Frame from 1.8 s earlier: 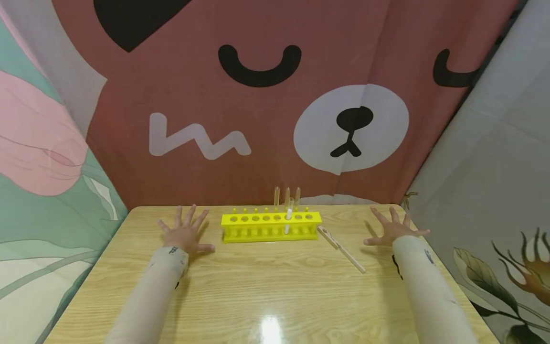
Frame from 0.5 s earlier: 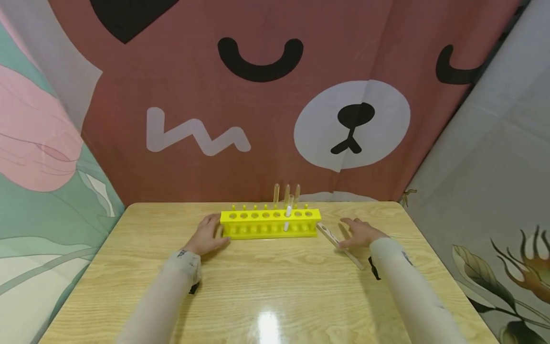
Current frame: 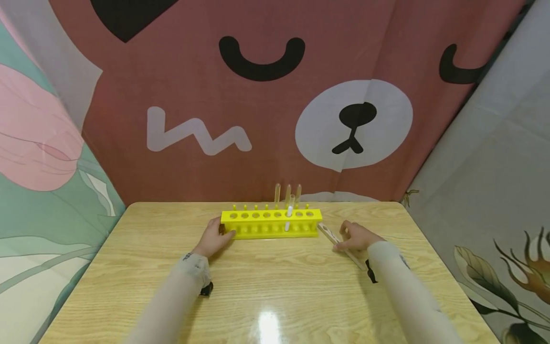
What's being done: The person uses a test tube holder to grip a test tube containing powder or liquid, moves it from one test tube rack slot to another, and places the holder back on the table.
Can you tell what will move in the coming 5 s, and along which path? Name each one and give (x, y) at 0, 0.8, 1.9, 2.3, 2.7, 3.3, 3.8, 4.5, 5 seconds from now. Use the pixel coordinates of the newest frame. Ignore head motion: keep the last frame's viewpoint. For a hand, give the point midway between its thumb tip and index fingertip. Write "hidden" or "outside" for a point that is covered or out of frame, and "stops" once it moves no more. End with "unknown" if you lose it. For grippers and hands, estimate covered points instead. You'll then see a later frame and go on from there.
wooden test tube holder: (339, 243) (338, 242) (338, 237) (339, 236) (341, 231) (344, 228) (345, 223) (340, 216) (337, 215)
right hand: (340, 241) (342, 246) (341, 242) (343, 241) (344, 236) (348, 233) (349, 232) (341, 223) (337, 219)

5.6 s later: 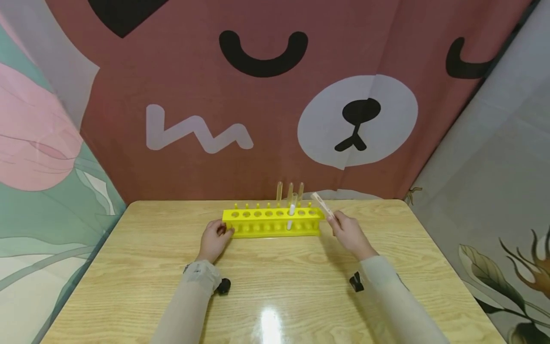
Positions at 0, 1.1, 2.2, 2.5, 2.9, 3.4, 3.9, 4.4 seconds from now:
wooden test tube holder: (329, 213) (316, 204) (311, 205) (311, 205) (311, 205) (309, 208) stops
right hand: (331, 221) (320, 215) (314, 215) (314, 215) (314, 216) (313, 218) stops

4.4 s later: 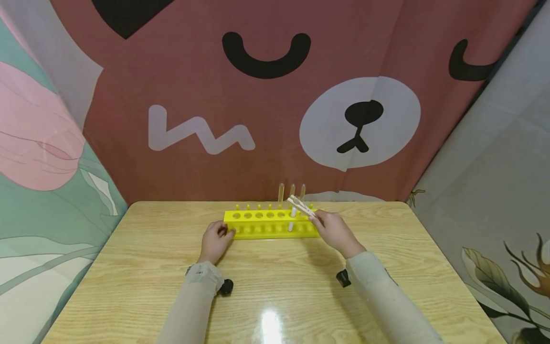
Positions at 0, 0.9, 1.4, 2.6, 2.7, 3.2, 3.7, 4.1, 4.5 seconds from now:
wooden test tube holder: (310, 213) (310, 214) (310, 212) (316, 203) (316, 202) (315, 196) (310, 197) (306, 198) (303, 201)
glass test tube with white powder: (293, 213) (293, 213) (293, 211) (297, 200) (297, 199) (296, 196) (291, 197) (288, 198) (286, 201)
right hand: (314, 223) (314, 224) (314, 222) (316, 210) (317, 211) (317, 204) (312, 205) (308, 207) (305, 210)

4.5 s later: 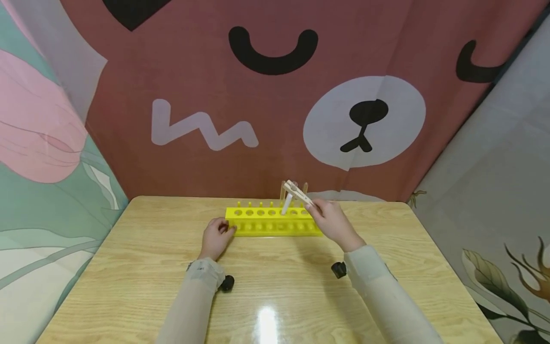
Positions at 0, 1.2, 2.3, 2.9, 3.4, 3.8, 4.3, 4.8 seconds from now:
wooden test tube holder: (306, 200) (301, 208) (299, 211) (300, 211) (300, 211) (299, 210) stops
glass test tube with white powder: (289, 199) (284, 210) stops
right hand: (308, 209) (303, 216) stops

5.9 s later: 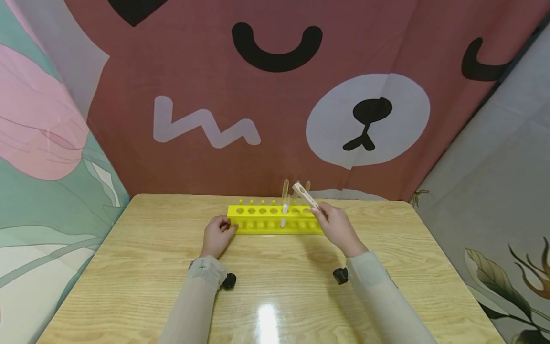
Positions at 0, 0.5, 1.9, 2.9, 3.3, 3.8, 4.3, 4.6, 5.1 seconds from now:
wooden test tube holder: (314, 204) (320, 206) (336, 211) (340, 218) (340, 223) (338, 229) (339, 233) stops
right hand: (315, 213) (321, 214) (336, 218) (341, 221) (341, 226) (340, 232) (341, 235) stops

